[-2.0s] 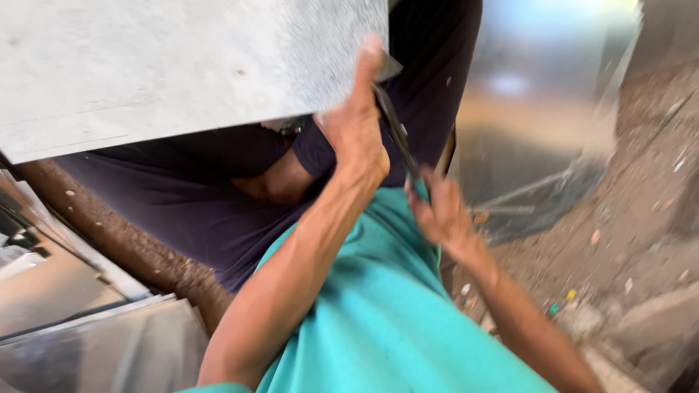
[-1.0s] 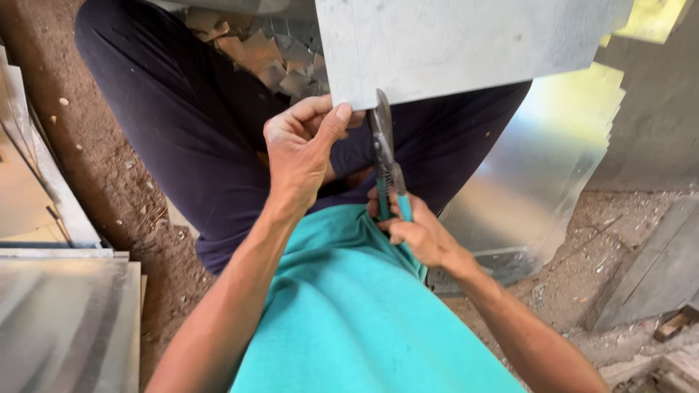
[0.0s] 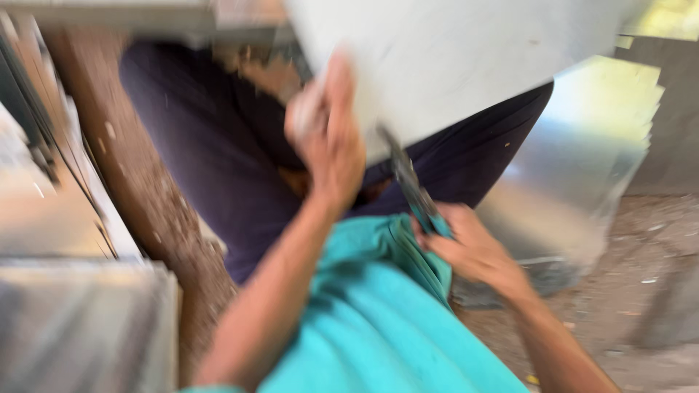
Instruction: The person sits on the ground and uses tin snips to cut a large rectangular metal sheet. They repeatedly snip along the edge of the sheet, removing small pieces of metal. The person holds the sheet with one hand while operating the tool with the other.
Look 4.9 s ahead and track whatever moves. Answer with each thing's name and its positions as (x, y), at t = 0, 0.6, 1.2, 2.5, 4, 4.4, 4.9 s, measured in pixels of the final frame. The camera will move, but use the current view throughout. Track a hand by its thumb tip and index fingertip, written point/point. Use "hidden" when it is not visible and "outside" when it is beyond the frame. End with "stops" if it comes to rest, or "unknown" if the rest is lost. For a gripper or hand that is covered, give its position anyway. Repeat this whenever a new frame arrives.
teal-handled tin snips: (413, 188) (439, 169) (449, 166) (388, 187) (442, 170) (440, 163) (438, 165)
pale grey metal sheet: (448, 60) (327, 46) (325, 24) (434, 23) (326, 30) (337, 34) (338, 22)
left hand: (341, 57)/(338, 103) (446, 112)/(441, 111) (435, 68)/(423, 64) (305, 121)/(307, 110) (435, 93)/(432, 91) (447, 99)/(442, 94) (443, 76)/(429, 73)
right hand: (425, 241)/(415, 229) (420, 223)/(408, 184) (454, 201)/(457, 191) (400, 241)/(380, 217) (419, 230)/(402, 192) (424, 216)/(414, 181) (436, 198)/(441, 195)

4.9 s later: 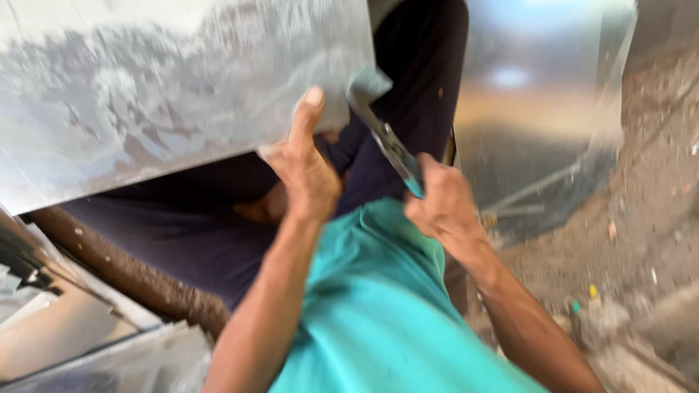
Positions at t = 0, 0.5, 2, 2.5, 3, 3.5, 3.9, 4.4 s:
teal-handled tin snips: (393, 151) (379, 180) (358, 176) (413, 152) (410, 144) (405, 152) (410, 151) (408, 142)
pale grey metal sheet: (180, 87) (178, 102) (382, 12) (221, 78) (224, 84) (173, 61) (177, 31) (551, 85)
left hand: (322, 83)/(317, 78) (142, 174)/(166, 164) (204, 104)/(230, 119) (388, 89)/(386, 83) (391, 87)/(386, 81) (351, 93)/(333, 88) (316, 108)/(298, 90) (559, 192)/(531, 187)
right hand: (402, 188)/(409, 181) (397, 224)/(396, 219) (385, 232)/(384, 223) (405, 214)/(386, 183) (403, 203)/(391, 182) (436, 199)/(436, 184) (415, 211)/(410, 209) (400, 194)/(395, 189)

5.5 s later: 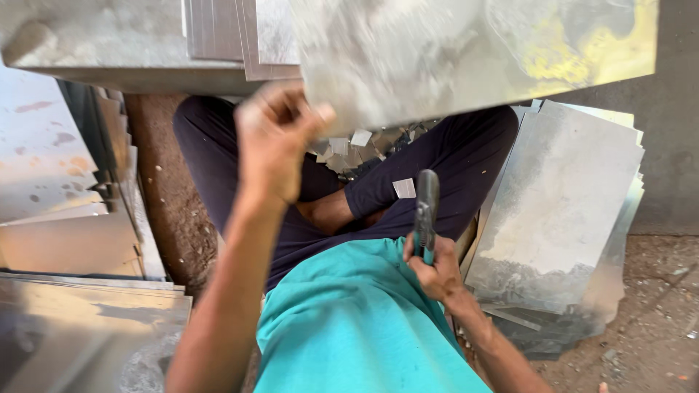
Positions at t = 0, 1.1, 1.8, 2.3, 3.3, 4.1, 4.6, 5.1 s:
teal-handled tin snips: (426, 218) (376, 180) (442, 199) (436, 180) (422, 169) (374, 187) (379, 183) (459, 216)
mottled rust-spotted metal sheet: (470, 52) (457, 76) (306, 89) (308, 93) (272, 81) (427, 83) (434, 85) (319, 76)
left hand: (328, 100)/(314, 82) (331, 119)/(330, 123) (414, 121)/(416, 123) (425, 130)/(422, 126) (311, 139)/(318, 128) (329, 137)/(331, 136) (321, 107)/(326, 122) (417, 140)/(411, 163)
right hand: (413, 257)/(408, 250) (381, 228)/(378, 232) (432, 247)/(416, 217) (423, 228)/(412, 202) (437, 222)/(433, 218) (383, 241)/(365, 208) (384, 229)/(385, 232) (444, 261)/(430, 238)

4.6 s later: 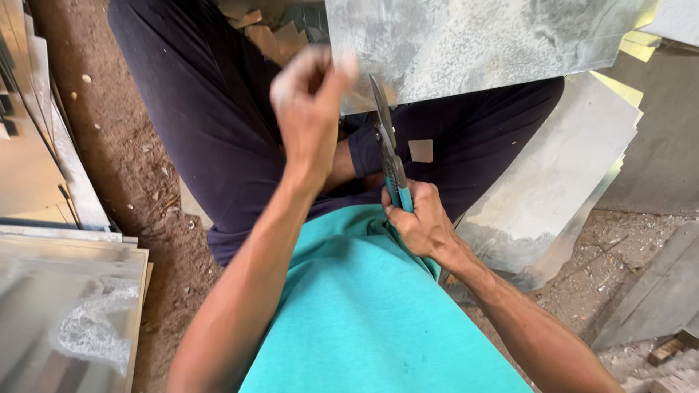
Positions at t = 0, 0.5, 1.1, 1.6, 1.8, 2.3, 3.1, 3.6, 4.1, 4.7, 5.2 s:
teal-handled tin snips: (391, 155) (464, 198) (479, 175) (470, 182) (464, 194) (450, 179) (375, 150) (378, 147) (450, 157) (444, 143) (442, 146)
mottled rust-spotted metal sheet: (481, 46) (347, 2) (424, 13) outside outside outside (492, 25) (488, 23) outside (332, 5) outside
left hand: (350, 54)/(349, 73) (443, 110)/(428, 135) (506, 124)/(498, 122) (503, 102)/(488, 95) (501, 123)/(478, 109) (481, 112)/(475, 105) (338, 95)/(337, 83) (331, 70)/(324, 86) (381, 59)/(372, 111) (451, 80)/(441, 76) (432, 47)/(419, 44)
right hand: (392, 208)/(390, 210) (444, 244)/(430, 217) (449, 221)/(444, 190) (466, 216)/(483, 202) (455, 234)/(450, 227) (431, 223)/(429, 218) (382, 217)/(361, 184) (378, 201)/(377, 204) (443, 227)/(426, 207) (425, 200)/(415, 170) (443, 180)/(448, 175)

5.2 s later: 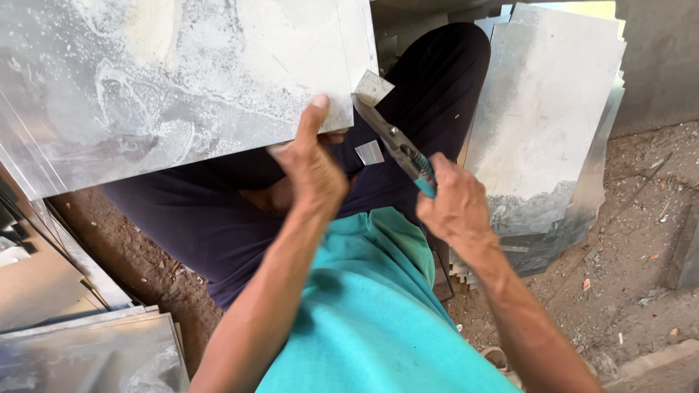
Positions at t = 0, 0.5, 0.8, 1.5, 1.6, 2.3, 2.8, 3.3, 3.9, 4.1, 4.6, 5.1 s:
teal-handled tin snips: (402, 148) (391, 164) (358, 182) (301, 185) (301, 182) (440, 169) (414, 150) (409, 142) (382, 172) (396, 180) (392, 158) (384, 163)
mottled rust-spotted metal sheet: (186, 82) (178, 73) (354, 24) (390, 21) (391, 18) (203, 74) (204, 74) (200, 71) (175, 42) (192, 39) (572, 123) (531, 118)
left hand: (328, 75)/(323, 70) (113, 156)/(124, 140) (210, 156)/(216, 156) (229, 158)/(225, 150) (229, 160)/(223, 154) (347, 104)/(344, 111) (394, 89)/(390, 82) (371, 88)/(364, 78) (298, 120)/(276, 95) (313, 129)/(287, 102) (531, 213)/(513, 202) (131, 5)/outside
right hand: (411, 184)/(419, 174) (404, 212)/(402, 209) (379, 237)/(364, 218) (324, 243)/(311, 227) (321, 237)/(317, 234) (429, 227)/(412, 196) (401, 207)/(390, 177) (407, 190)/(407, 190) (407, 221)/(404, 217) (405, 228)/(401, 223) (396, 221)/(395, 216) (393, 214)/(386, 210)

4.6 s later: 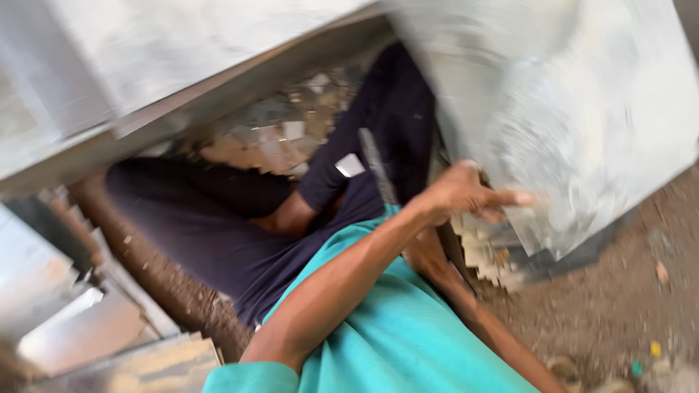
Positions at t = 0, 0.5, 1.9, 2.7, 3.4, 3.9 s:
teal-handled tin snips: (379, 177) (366, 181) (310, 177) (370, 159) (373, 146) (368, 160)
mottled rust-spotted metal sheet: (557, 109) (507, 114) stops
streaked grey metal sheet: (208, 38) (208, 38) (211, 83) (200, 101) (187, 95) (162, 126)
left hand: (504, 195)/(490, 190) (139, 101)/(104, 88) (212, 139)/(223, 154) (322, 107)/(332, 109) (303, 104)/(313, 104) (258, 148)/(269, 171)
right hand: (395, 234)/(394, 230) (383, 225)/(378, 223) (330, 219)/(333, 221) (373, 212)/(358, 188) (382, 194)/(384, 193) (391, 208)/(389, 202)

